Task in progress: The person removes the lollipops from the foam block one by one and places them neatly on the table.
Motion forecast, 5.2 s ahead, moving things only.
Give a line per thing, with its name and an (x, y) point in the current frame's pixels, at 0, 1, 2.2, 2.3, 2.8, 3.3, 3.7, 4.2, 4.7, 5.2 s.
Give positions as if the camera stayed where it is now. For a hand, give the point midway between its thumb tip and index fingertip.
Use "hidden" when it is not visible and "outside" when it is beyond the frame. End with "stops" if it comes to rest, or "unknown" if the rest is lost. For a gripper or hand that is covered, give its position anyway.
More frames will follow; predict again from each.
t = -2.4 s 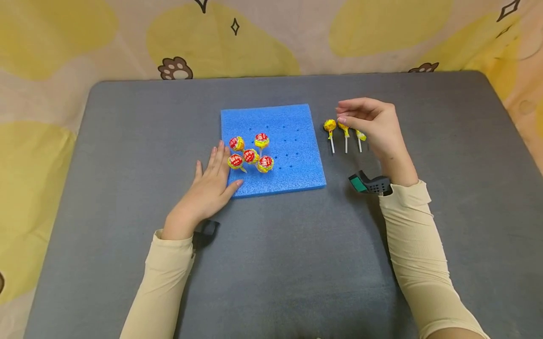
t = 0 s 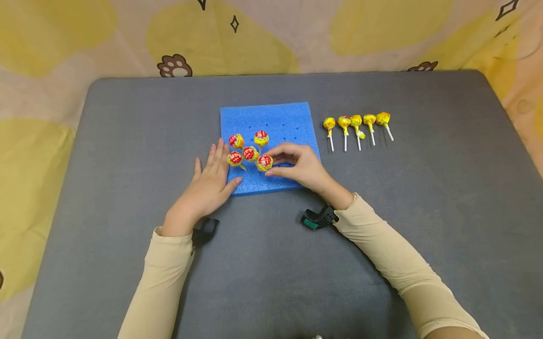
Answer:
yellow and red lollipop: (265, 163) (274, 149) (269, 164) (273, 161) (332, 159) (344, 156) (343, 158) (341, 157) (326, 148) (327, 147)
right hand: (263, 165) (273, 152) (264, 160) (270, 159) (329, 154) (343, 152) (341, 154) (342, 155) (343, 153) (330, 145)

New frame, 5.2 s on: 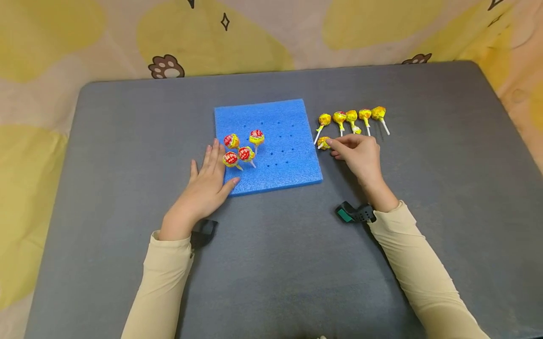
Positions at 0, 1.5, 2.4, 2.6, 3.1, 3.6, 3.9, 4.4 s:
yellow and red lollipop: (323, 144) (327, 155) stops
right hand: (326, 141) (327, 152) (320, 144) (308, 141) (274, 137) (259, 137) stops

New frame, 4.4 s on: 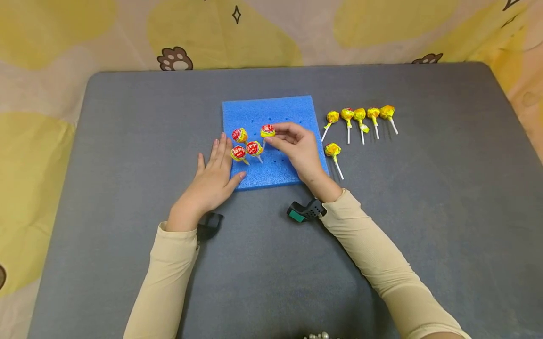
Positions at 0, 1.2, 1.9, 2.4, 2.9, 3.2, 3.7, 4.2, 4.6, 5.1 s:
yellow and red lollipop: (267, 133) (308, 140) (355, 132) (361, 131) (358, 143) (355, 147) (348, 148) stops
right hand: (265, 133) (310, 140) (354, 129) (361, 129) (357, 140) (354, 145) (346, 146) (349, 146) (351, 146) (351, 137)

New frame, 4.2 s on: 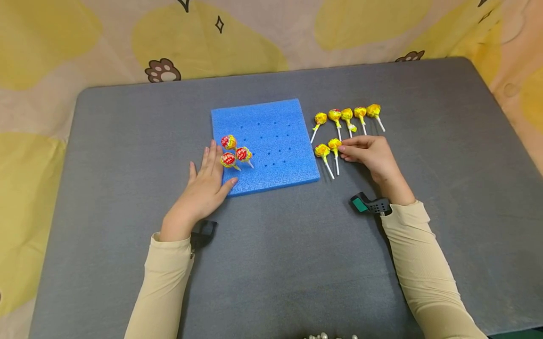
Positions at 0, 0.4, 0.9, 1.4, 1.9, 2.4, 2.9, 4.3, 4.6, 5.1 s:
yellow and red lollipop: (243, 154) (243, 154) (243, 154) (243, 154) (243, 154) (244, 155) (251, 149) (261, 139) (263, 138) (273, 140)
right hand: (337, 146) (338, 146) (337, 137) (289, 142) (247, 150) (242, 156) (248, 149) (260, 137) (264, 136) (276, 139)

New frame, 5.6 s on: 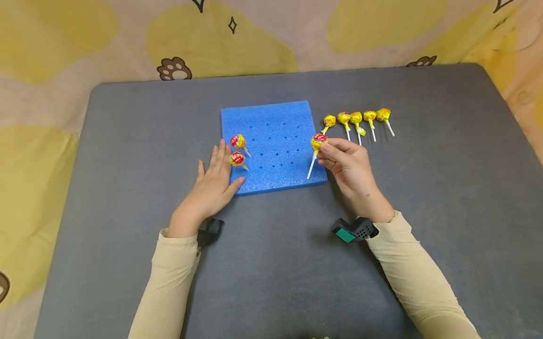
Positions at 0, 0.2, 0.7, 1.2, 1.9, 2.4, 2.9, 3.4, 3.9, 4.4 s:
yellow and red lollipop: (318, 144) (329, 145) (356, 140) (360, 144) (357, 150) stops
right hand: (320, 145) (330, 145) (357, 139) (360, 143) (354, 147) (355, 150) (358, 151) (357, 147) (318, 148) (278, 149)

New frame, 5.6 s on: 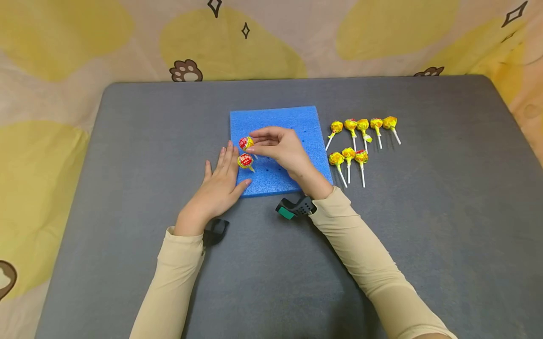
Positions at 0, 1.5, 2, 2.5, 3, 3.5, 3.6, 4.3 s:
yellow and red lollipop: (247, 144) (257, 137) (267, 135) (279, 136) (294, 142) (307, 145) (308, 145) (355, 136)
right hand: (246, 142) (254, 135) (263, 132) (277, 133) (293, 139) (306, 142) (308, 142) (356, 131)

